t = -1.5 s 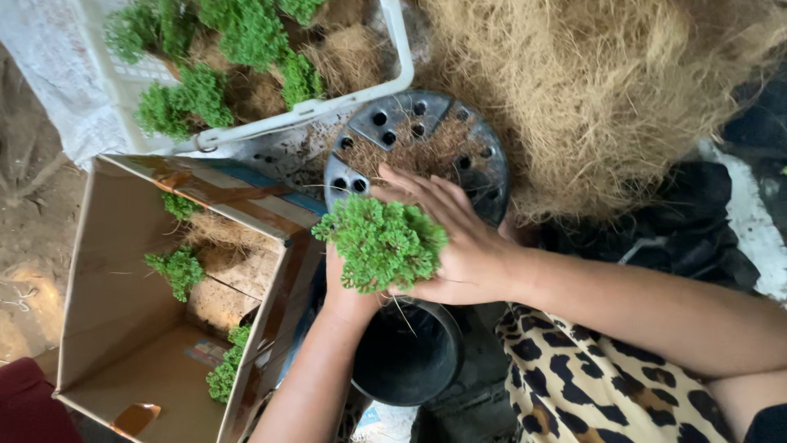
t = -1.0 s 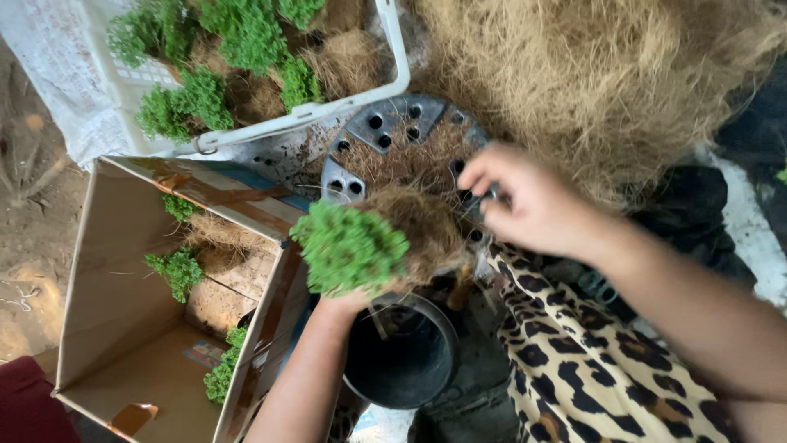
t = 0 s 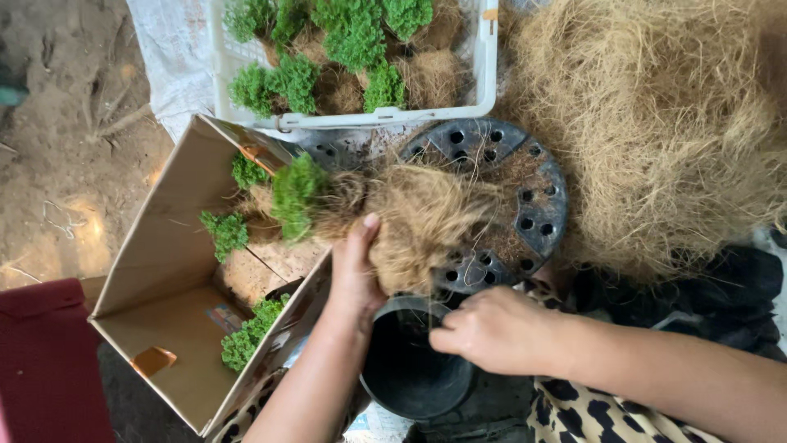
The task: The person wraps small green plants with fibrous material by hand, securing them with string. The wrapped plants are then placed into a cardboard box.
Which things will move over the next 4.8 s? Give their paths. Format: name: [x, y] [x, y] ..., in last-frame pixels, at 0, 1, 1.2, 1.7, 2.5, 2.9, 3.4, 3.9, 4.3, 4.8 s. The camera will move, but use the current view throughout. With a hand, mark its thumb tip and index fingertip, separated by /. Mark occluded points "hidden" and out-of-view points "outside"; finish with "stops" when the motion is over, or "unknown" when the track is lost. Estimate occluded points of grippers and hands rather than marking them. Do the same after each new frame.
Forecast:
small green plant with fiber-wrapped root ball: [375, 217] [396, 236] [401, 253] [399, 240] [390, 247] [406, 297] [423, 305] [416, 255] [362, 223] [395, 213]
thin golden string: [430, 315] [448, 276] [451, 268] hidden hidden hidden hidden hidden [470, 221] hidden
left hand: [371, 221]/[388, 215] [407, 251]/[401, 224] [406, 271]/[412, 252] [374, 249]/[422, 225] [357, 241]/[406, 227] [377, 292]/[423, 267] [386, 311]/[438, 268] [389, 266]/[424, 232] [303, 208]/[376, 197] [364, 208]/[406, 200]
right hand: [454, 342]/[454, 342] [477, 262]/[461, 268] [480, 229]/[476, 231] [444, 271]/[443, 271] [458, 290]/[461, 285] [438, 296]/[438, 286] [458, 249]/[466, 247] [450, 279]/[462, 292] [484, 240]/[498, 246] [440, 316]/[451, 314]

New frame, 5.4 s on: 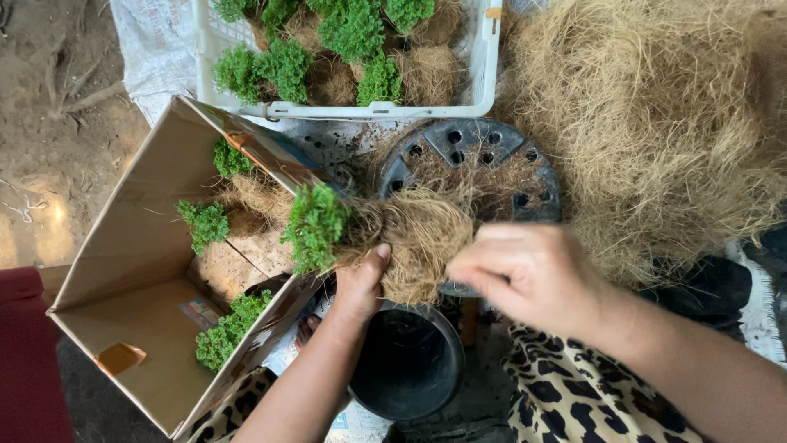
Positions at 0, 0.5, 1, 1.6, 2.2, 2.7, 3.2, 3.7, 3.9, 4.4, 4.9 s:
small green plant with fiber-wrapped root ball: [379, 236] [397, 265] [408, 249] [407, 255] [423, 210] [423, 206] [415, 217] [428, 203] [427, 194] [434, 197] [409, 199]
thin golden string: hidden [426, 263] hidden hidden hidden hidden hidden hidden hidden hidden [471, 204]
left hand: [384, 252]/[381, 220] [391, 297]/[401, 253] [434, 266]/[443, 222] [440, 263]/[411, 205] [450, 236]/[423, 196] [453, 258]/[440, 212] [449, 272]/[440, 221] [475, 293]/[444, 220] [461, 262]/[435, 198] [466, 274]/[441, 203] [437, 242]/[423, 205]
right hand: [452, 271]/[451, 274] [437, 257]/[445, 251] [455, 222]/[457, 221] [454, 211]/[445, 216] [499, 177]/[482, 184] [486, 179]/[488, 184] [479, 181]/[467, 192] [482, 172]/[470, 182] [474, 172]/[461, 175] [476, 177]/[466, 184] [484, 184]/[496, 194]

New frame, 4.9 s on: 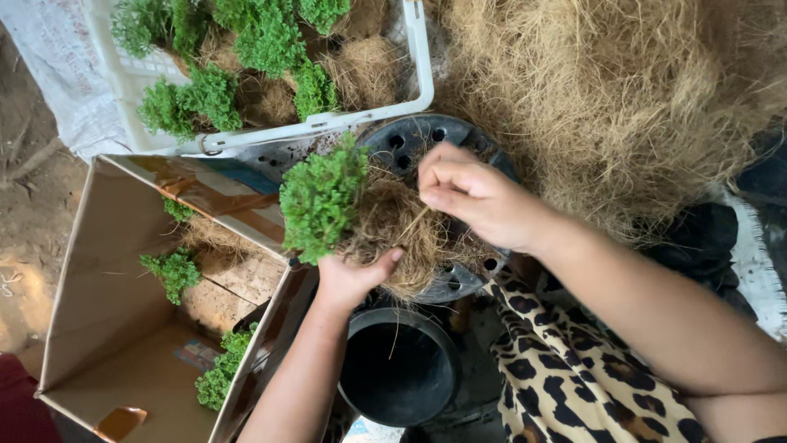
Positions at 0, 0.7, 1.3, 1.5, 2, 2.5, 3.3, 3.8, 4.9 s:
small green plant with fiber-wrapped root ball: [362, 219] [322, 292] [297, 235] [300, 238] [343, 257] [367, 241] [374, 232] [364, 229] [364, 236]
thin golden string: [416, 221] [399, 273] [384, 317] [392, 350] hidden hidden hidden hidden hidden
left hand: [398, 257]/[379, 220] [331, 346]/[338, 253] [276, 240]/[313, 209] [288, 242]/[316, 218] [343, 268]/[326, 224] [397, 271]/[386, 231] [422, 289]/[334, 239] [430, 288]/[321, 246] [394, 281]/[353, 230]
right hand: [424, 199]/[440, 205] [390, 214]/[417, 228] [406, 365]/[406, 361] [430, 369]/[422, 376] [388, 303]/[416, 310] [392, 227]/[398, 237] [392, 214]/[395, 228] [385, 199]/[386, 209] [368, 219]/[369, 233]

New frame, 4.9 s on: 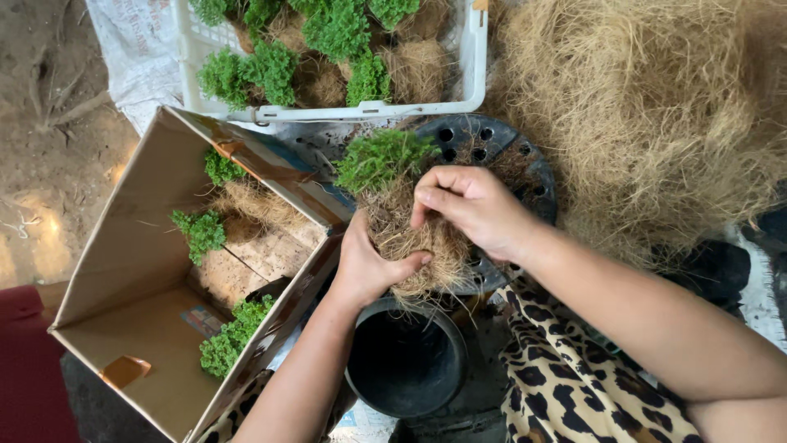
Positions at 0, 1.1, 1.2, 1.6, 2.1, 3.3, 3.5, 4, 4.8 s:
small green plant with fiber-wrapped root ball: [403, 215] [348, 216] [356, 214] [365, 220] [400, 297] [371, 286] [368, 313] [391, 313] [413, 312]
thin golden string: hidden [452, 257] [448, 269] [418, 361] hidden hidden hidden hidden hidden
left hand: [428, 261]/[393, 209] [331, 254]/[380, 207] [337, 243]/[384, 202] [372, 250]/[361, 207] [401, 350]/[380, 267] [354, 320]/[364, 262] [344, 347]/[379, 287] [360, 349]/[386, 284] [417, 395]/[379, 269]
right hand: [419, 194]/[416, 209] [430, 264]/[427, 267] [424, 291]/[420, 291] [441, 385]/[482, 398] [429, 268]/[480, 287] [404, 396]/[434, 400] [407, 389]/[422, 389] [407, 288]/[419, 294] [423, 297]/[441, 312]

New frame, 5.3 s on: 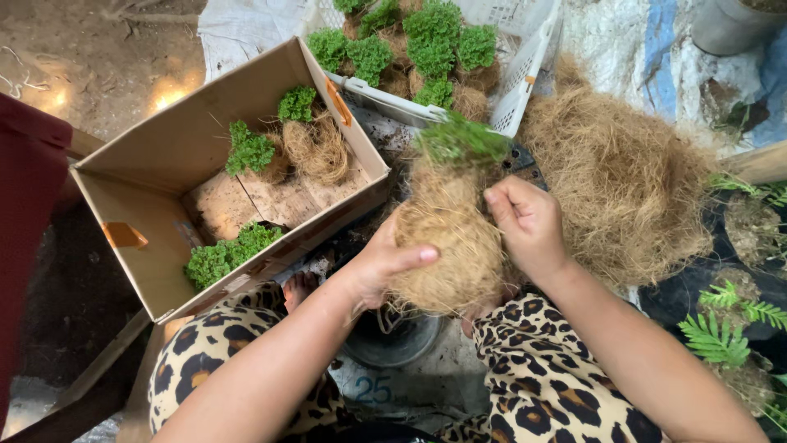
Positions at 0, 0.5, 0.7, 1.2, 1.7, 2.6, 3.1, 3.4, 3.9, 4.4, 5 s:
small green plant with fiber-wrapped root ball: [450, 224] [407, 185] [395, 180] [409, 194] [424, 199] [445, 217] [460, 201] [438, 203] [463, 177] [460, 171] [423, 197]
left hand: [435, 251]/[429, 199] [386, 198]/[406, 188] [365, 199]/[402, 187] [395, 231]/[391, 173] [420, 237]/[393, 178] [428, 254]/[405, 197] [448, 250]/[411, 171] [444, 264]/[400, 193] [476, 291]/[406, 166] [470, 274]/[400, 162] [375, 265]/[423, 202]
right hand: [489, 194]/[493, 210] [431, 278]/[428, 274] [441, 288]/[428, 262] [419, 305]/[407, 295] [472, 212]/[477, 224] [466, 183]/[500, 210] [489, 180]/[505, 211] [477, 196]/[501, 233] [503, 171]/[519, 214] [490, 177]/[513, 219] [468, 212]/[484, 217]

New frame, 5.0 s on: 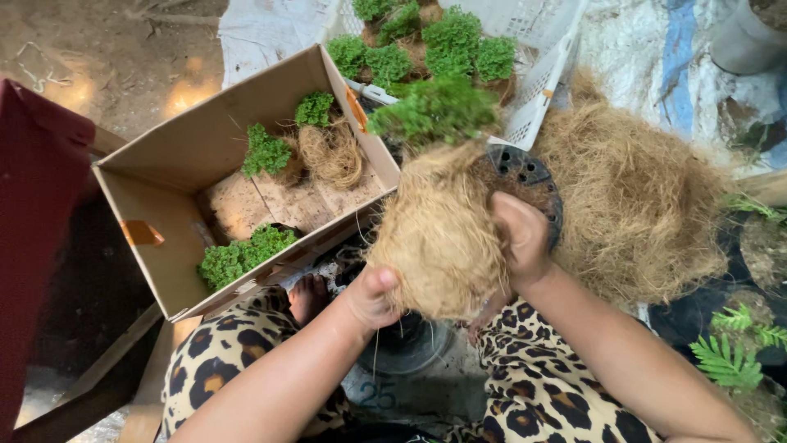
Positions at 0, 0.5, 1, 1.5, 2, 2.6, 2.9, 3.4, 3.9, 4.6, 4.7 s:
small green plant with fiber-wrapped root ball: [438, 209] [402, 164] [429, 196] [454, 231] [468, 236] [508, 211] [467, 222] [506, 199] [477, 213] [526, 211] [508, 230]
left hand: [390, 277]/[437, 214] [377, 206]/[413, 183] [432, 247]/[400, 185] [433, 291]/[424, 215] [444, 322]/[431, 202] [423, 241]/[428, 181] [376, 210]/[402, 189] [381, 197]/[411, 170] [385, 211]/[428, 193] [421, 199]/[468, 201] [416, 196]/[471, 202]
right hand: [483, 226]/[497, 231] [419, 295]/[426, 296] [465, 258]/[470, 249] [507, 204]/[534, 234] [483, 218]/[487, 212] [493, 201]/[478, 186] [463, 205]/[444, 191] [498, 150]/[473, 145] [493, 187]/[465, 184] [510, 212]/[491, 190] [491, 223]/[469, 205]

